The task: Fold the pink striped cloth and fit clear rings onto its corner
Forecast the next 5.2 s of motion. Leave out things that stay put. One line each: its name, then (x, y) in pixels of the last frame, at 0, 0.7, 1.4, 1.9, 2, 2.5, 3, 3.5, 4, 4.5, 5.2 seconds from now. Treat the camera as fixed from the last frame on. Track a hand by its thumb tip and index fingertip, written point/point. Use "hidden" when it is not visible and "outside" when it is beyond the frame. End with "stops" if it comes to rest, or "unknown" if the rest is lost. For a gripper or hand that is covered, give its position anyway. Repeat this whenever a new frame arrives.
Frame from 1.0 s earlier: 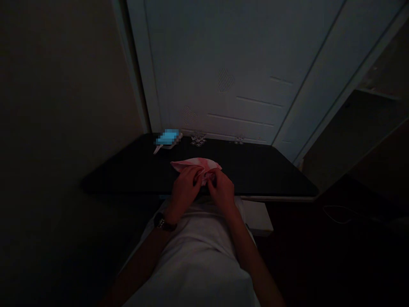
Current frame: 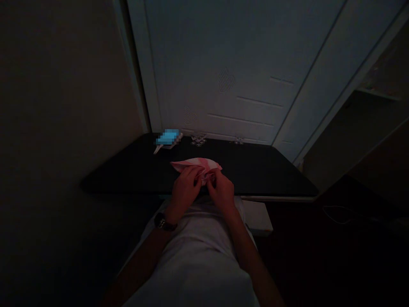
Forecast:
right hand: (210, 180)/(209, 175) (211, 178)/(210, 174) (212, 178)/(211, 174) (212, 177)/(211, 174) (212, 177)/(211, 174) (212, 178)/(211, 174) (212, 176)/(211, 174) (212, 176)/(211, 175) (211, 178)/(212, 175) (215, 176)/(214, 168) (209, 178)/(210, 168)

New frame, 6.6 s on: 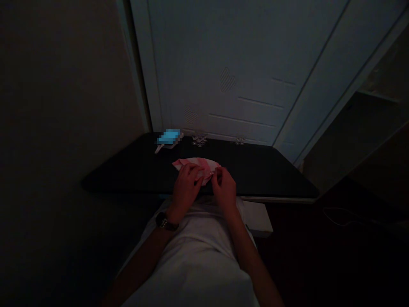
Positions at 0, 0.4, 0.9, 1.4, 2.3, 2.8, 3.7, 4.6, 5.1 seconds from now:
right hand: (216, 175)/(215, 170) (215, 174)/(214, 171) (214, 176)/(215, 172) (214, 174)/(215, 172) (210, 174)/(216, 174) (210, 176)/(212, 179) stops

